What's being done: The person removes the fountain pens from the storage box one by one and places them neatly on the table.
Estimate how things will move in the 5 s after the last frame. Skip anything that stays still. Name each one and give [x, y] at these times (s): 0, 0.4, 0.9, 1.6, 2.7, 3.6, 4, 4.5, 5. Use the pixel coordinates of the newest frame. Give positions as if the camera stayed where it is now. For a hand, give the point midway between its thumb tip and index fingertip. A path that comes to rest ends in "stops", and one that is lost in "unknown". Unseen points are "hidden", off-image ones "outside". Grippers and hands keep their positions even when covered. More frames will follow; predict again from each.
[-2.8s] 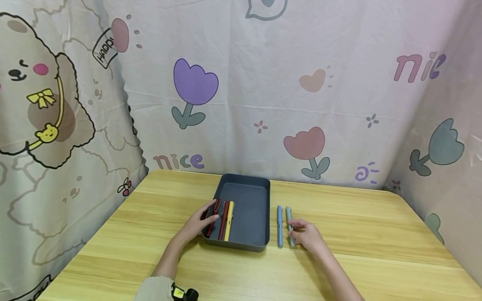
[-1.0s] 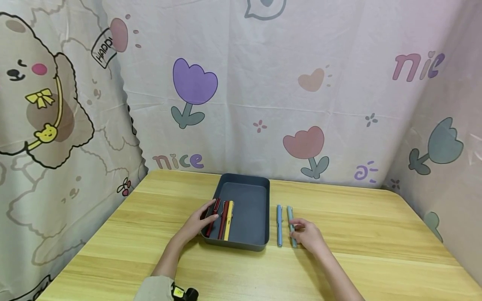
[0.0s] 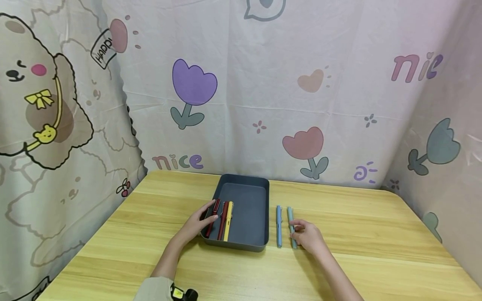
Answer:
right hand: [287, 232] [286, 233] [286, 233] [288, 230] [242, 220] [218, 226] [219, 227] [222, 228] [226, 227]

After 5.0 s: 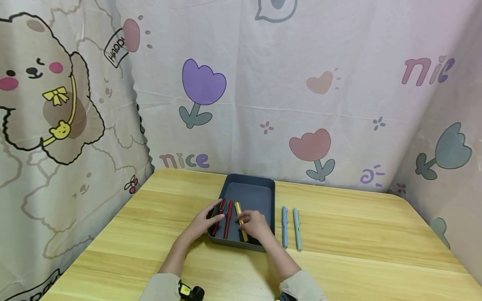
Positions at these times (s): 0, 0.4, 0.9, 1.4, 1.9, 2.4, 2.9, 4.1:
yellow fountain pen: [241, 222] [243, 221] [245, 220] [248, 219] [259, 218] [265, 217] [275, 219] [296, 221]
right hand: [232, 226] [235, 225] [239, 223] [242, 220] [252, 220] [260, 219] [271, 221] [291, 223]

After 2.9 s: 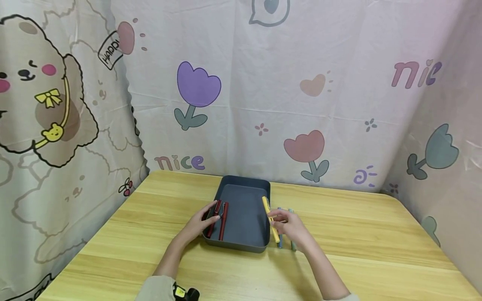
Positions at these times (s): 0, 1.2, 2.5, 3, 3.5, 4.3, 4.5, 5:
yellow fountain pen: [270, 219] [291, 222] [305, 224] [306, 226] stops
right hand: [266, 221] [286, 224] [301, 227] [302, 228] [303, 231] stops

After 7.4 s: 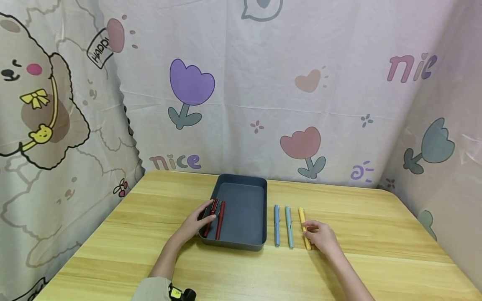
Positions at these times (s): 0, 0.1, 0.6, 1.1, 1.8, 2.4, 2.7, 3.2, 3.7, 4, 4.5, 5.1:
right hand: [300, 232] [301, 232] [300, 232] [301, 231] [292, 224] [259, 219] [242, 220] [219, 225] [211, 230] [211, 230] [213, 232] [216, 230]

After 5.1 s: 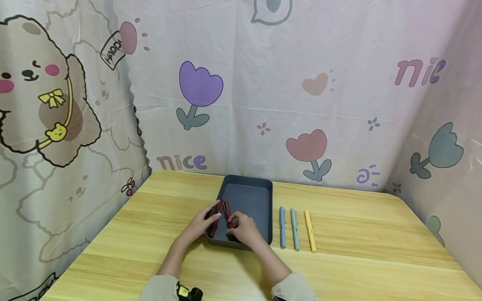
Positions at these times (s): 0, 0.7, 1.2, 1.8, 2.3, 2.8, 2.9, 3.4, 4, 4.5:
dark red fountain pen: [230, 220] [232, 219] [232, 218] [233, 216] [241, 214] [250, 214] [253, 214] [264, 214] [279, 217] [288, 219]
right hand: [222, 230] [225, 226] [225, 225] [226, 223] [234, 222] [245, 220] [247, 220] [259, 221] [275, 225] [283, 227]

